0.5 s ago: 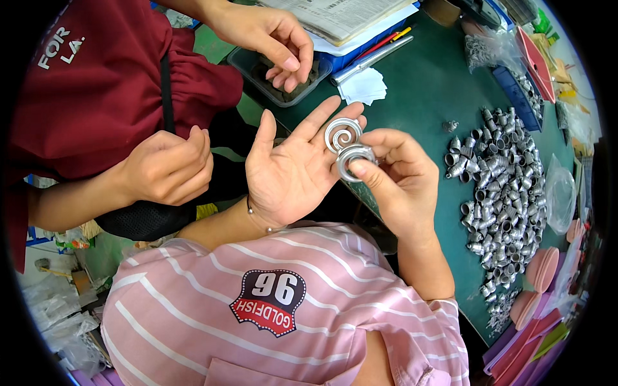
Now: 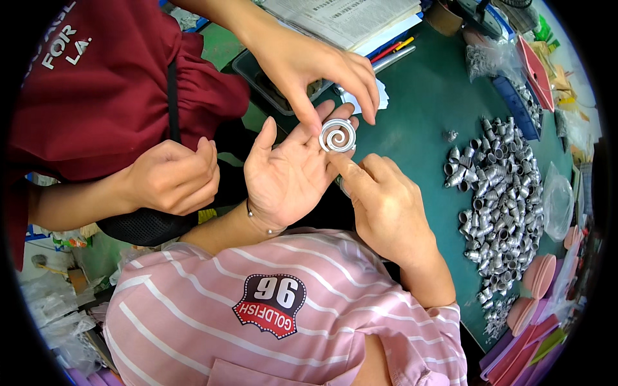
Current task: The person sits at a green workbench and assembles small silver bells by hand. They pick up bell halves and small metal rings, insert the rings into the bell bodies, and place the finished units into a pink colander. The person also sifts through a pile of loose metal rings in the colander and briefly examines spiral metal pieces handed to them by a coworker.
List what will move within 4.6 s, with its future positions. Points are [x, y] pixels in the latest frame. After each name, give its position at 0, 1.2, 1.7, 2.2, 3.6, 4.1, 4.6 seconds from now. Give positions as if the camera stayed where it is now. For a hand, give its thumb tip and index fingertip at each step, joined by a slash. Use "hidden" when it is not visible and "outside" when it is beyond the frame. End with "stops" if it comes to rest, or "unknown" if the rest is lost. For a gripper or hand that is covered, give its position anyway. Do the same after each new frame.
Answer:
silver spiral metal piece: [337, 136] [348, 157] [342, 152] [345, 153] [341, 143] stops
silver spiral metal piece: [345, 184] [357, 174] [358, 165] [358, 162] [356, 151] stops
left hand: [269, 113]/[337, 102] [343, 164]/[347, 141] [341, 160]/[337, 135] [343, 163]/[339, 136] [337, 155]/[333, 128] stops
right hand: [361, 188]/[344, 157] [357, 173]/[366, 146] [359, 170]/[363, 151] [364, 154]/[360, 148] unknown

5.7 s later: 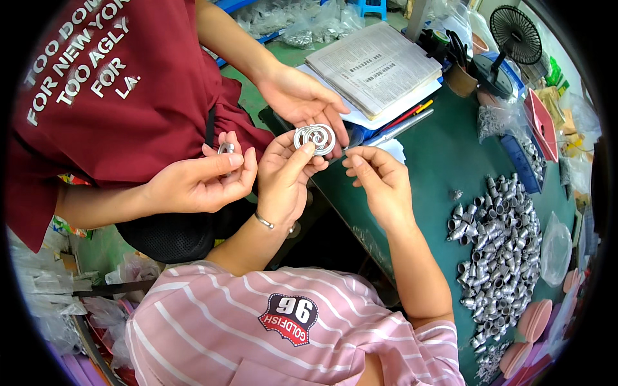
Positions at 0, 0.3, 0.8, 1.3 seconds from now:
silver spiral metal piece: [321, 140] [316, 127] hidden hidden
left hand: [307, 143]/[306, 132] [304, 132]/[304, 119] [306, 148]/[302, 133] [307, 149]/[307, 139]
right hand: [355, 156]/[349, 147] [332, 149]/[319, 133] [382, 137]/[386, 110] [387, 123]/[379, 105]

